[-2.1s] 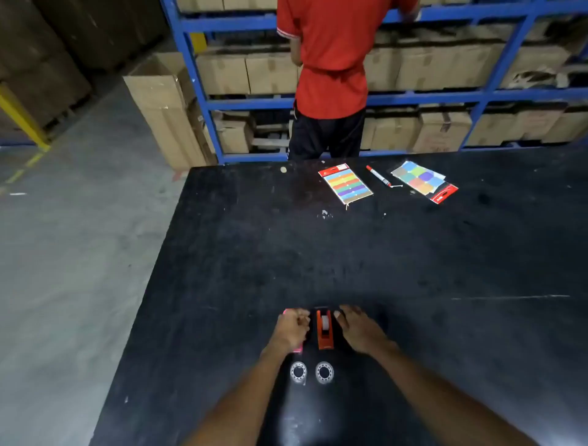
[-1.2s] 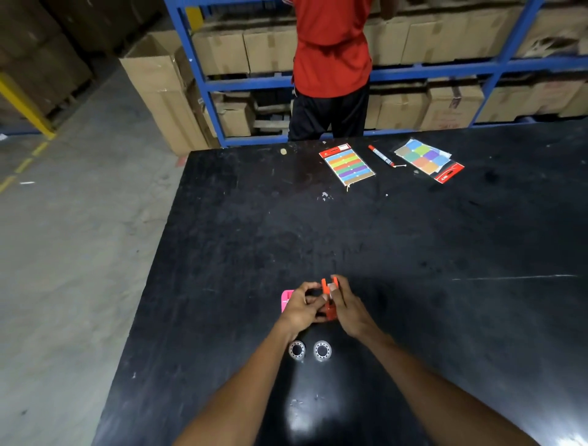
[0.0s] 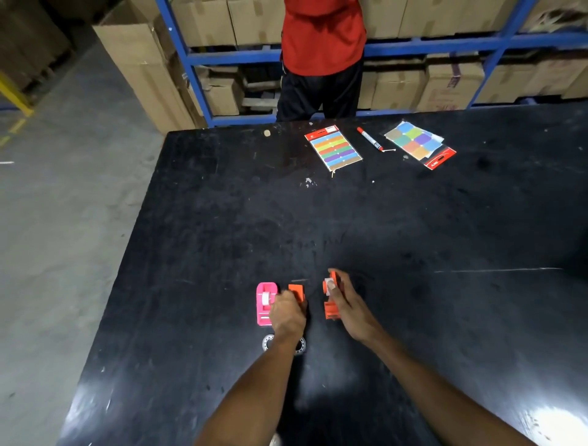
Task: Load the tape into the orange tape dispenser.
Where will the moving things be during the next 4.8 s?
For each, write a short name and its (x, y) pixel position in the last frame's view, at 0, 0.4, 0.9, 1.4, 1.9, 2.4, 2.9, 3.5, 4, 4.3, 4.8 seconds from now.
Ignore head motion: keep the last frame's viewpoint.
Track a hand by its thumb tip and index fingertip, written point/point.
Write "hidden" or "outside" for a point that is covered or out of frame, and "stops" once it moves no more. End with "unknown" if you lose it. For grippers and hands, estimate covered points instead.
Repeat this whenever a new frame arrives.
orange tape dispenser body: (332, 296) (337, 298) (363, 311) (371, 309) (361, 315) (342, 336) (323, 354) (310, 353) (314, 321) (325, 302) (333, 300)
orange dispenser side piece: (297, 295) (296, 310) (296, 310) (296, 310) (296, 310) (296, 310) (296, 310) (296, 310) (296, 310) (299, 293) (312, 296)
clear tape roll: (300, 346) (300, 346) (300, 346) (300, 346) (300, 344) (299, 342) (311, 343) (304, 336) (313, 307) (324, 293) (333, 290)
thin clear tape roll: (328, 286) (331, 286) (332, 302) (338, 337) stops
left hand: (303, 302)/(289, 302) (321, 280)/(330, 277) (334, 312)/(333, 300) (341, 343)/(338, 331) (320, 347)/(317, 322) (294, 353)/(300, 325) (315, 359)/(313, 330) (307, 336)/(300, 315) (310, 292)/(302, 295) (298, 297)/(296, 292) (316, 295)/(309, 284)
right hand: (330, 281)/(327, 272) (338, 281)/(331, 271) (366, 290)/(358, 276) (374, 292)/(367, 280) (361, 301)/(356, 286) (338, 320)/(334, 300) (323, 340)/(314, 318) (310, 335)/(298, 316) (318, 310)/(313, 293) (327, 298)/(325, 279) (337, 291)/(335, 275)

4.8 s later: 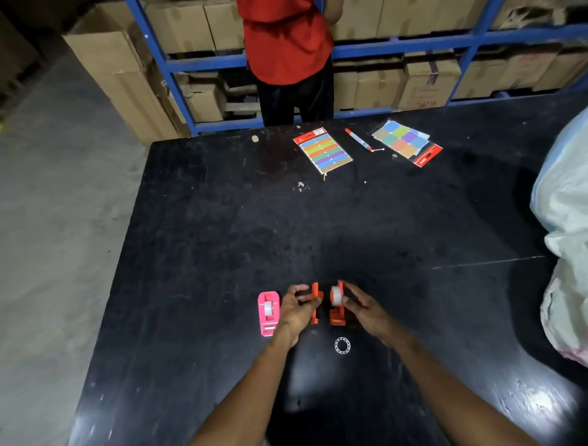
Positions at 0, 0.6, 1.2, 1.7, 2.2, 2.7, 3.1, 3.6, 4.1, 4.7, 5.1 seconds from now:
orange tape dispenser body: (338, 305) (318, 310) (297, 313) (288, 310) (294, 309) (292, 309) (288, 309) (288, 302) (296, 298) (316, 303) (317, 308)
orange dispenser side piece: (315, 303) (302, 324) (283, 337) (274, 334) (279, 329) (277, 329) (273, 331) (273, 321) (283, 314) (306, 306) (309, 306)
clear tape roll: (336, 295) (313, 308) (290, 317) (282, 314) (285, 313) (285, 313) (279, 312) (282, 301) (291, 296) (312, 296) (314, 298)
left hand: (320, 301)/(311, 291) (307, 321)/(303, 300) (284, 338)/(281, 310) (272, 329)/(294, 327) (276, 323)/(296, 327) (276, 324)/(294, 329) (272, 324)/(293, 328) (270, 317)/(291, 326) (282, 308)/(305, 321) (305, 303)/(320, 306) (307, 302)/(310, 299)
right hand: (340, 296)/(337, 280) (321, 313)/(313, 291) (297, 329)/(290, 303) (290, 321)/(289, 294) (281, 328)/(278, 315) (281, 325)/(277, 315) (280, 326)/(284, 325) (285, 369)/(288, 364) (296, 358)/(299, 352) (321, 310)/(314, 306) (321, 310)/(315, 304)

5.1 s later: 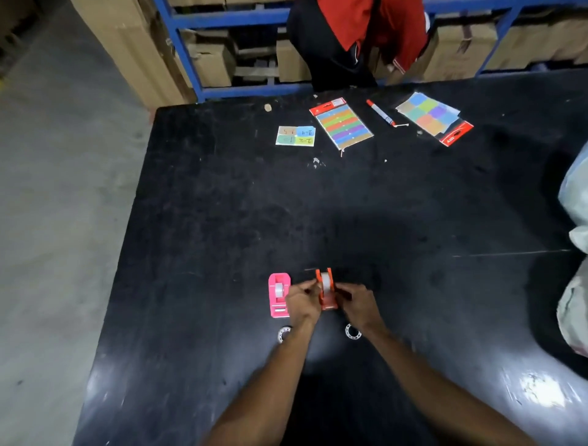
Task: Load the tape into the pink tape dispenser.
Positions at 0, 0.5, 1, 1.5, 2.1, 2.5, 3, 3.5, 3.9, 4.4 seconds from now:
thin clear tape roll: (279, 290) (279, 290) (278, 291) (282, 289) (285, 287) (286, 289) (285, 305) (315, 339) (316, 337) hidden
small clear plastic spindle: hidden hidden hidden hidden hidden hidden (273, 308) (270, 318) (257, 316) (248, 320)
right hand: (334, 296)/(327, 289) (333, 295)/(328, 292) (330, 288)/(326, 285) (280, 298)/(279, 283) (284, 293)/(283, 284) (288, 297)/(285, 289) (285, 318)/(285, 310) (315, 348)/(315, 341) (314, 352)/(315, 323) (283, 350)/(286, 330)

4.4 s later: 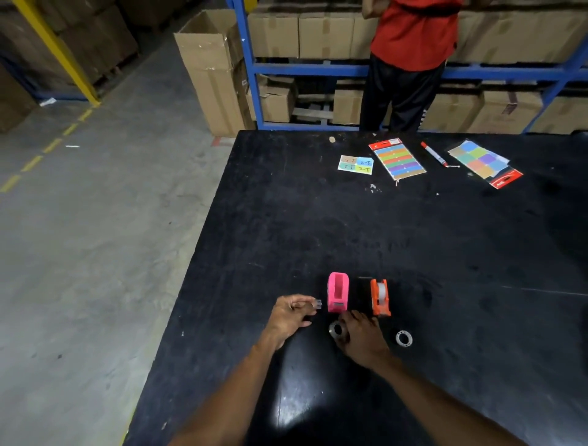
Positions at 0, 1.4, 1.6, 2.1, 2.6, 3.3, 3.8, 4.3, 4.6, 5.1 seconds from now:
clear tape roll: (338, 330) (346, 291) (347, 291) (356, 282) (357, 283) (353, 291) (350, 292) (350, 291) (349, 291) (345, 288)
small clear plastic spindle: (316, 304) (338, 293) (338, 292) (343, 285) (343, 286) (344, 290) (344, 292) (343, 291) (343, 291) hidden
left hand: (316, 304)/(317, 302) (341, 295)/(347, 293) (341, 294)/(347, 290) (342, 288)/(345, 286) (344, 288)/(346, 285) (347, 291)/(347, 287) (346, 295)/(344, 292) (346, 294)/(346, 292) (343, 290)/(346, 292) (335, 311)/(332, 284)
right hand: (339, 341)/(341, 325) (349, 312)/(341, 280) (345, 306)/(340, 278) (351, 290)/(356, 284) (347, 302)/(354, 274) (351, 303)/(352, 284) (351, 304)/(349, 284) (349, 303)/(347, 283) (350, 301)/(348, 283) (345, 296)/(346, 285)

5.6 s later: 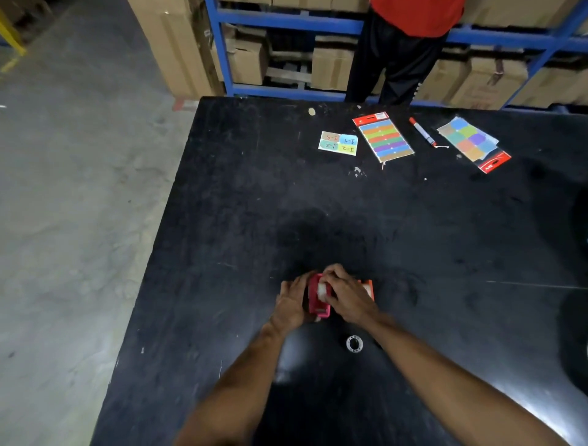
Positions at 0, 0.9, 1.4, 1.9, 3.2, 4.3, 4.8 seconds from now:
left hand: (326, 322)/(315, 272) (327, 320)/(313, 271) (326, 320)/(314, 271) (326, 317)/(315, 271) (316, 341)/(309, 296) (325, 329)/(325, 278) (319, 325)/(326, 277)
right hand: (326, 297)/(324, 283) (326, 305)/(323, 285) (327, 294)/(328, 299) (325, 321)/(328, 324) (387, 354)/(393, 350) (388, 349)/(388, 337) (384, 347)/(384, 336)

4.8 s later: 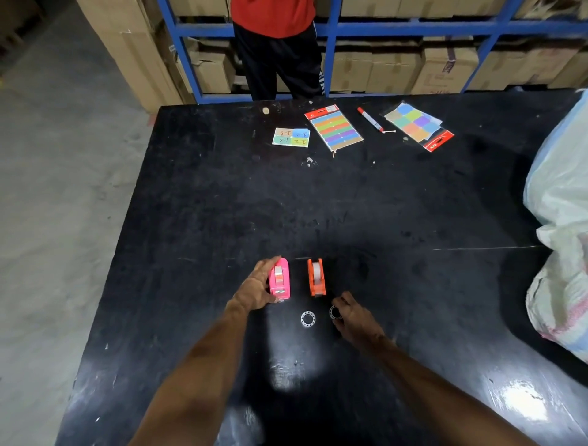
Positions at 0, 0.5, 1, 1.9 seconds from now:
thin clear tape roll: (336, 313) (338, 315) (303, 327) (240, 277)
thin clear tape roll: (308, 319) (309, 319) (273, 313) (232, 283)
left hand: (273, 304)/(278, 259) (308, 334)/(305, 304) (269, 315)/(274, 307) (222, 288)/(228, 270)
right hand: (335, 318)/(335, 308) (339, 322)/(334, 307) (300, 327)/(300, 316) (250, 288)/(246, 269)

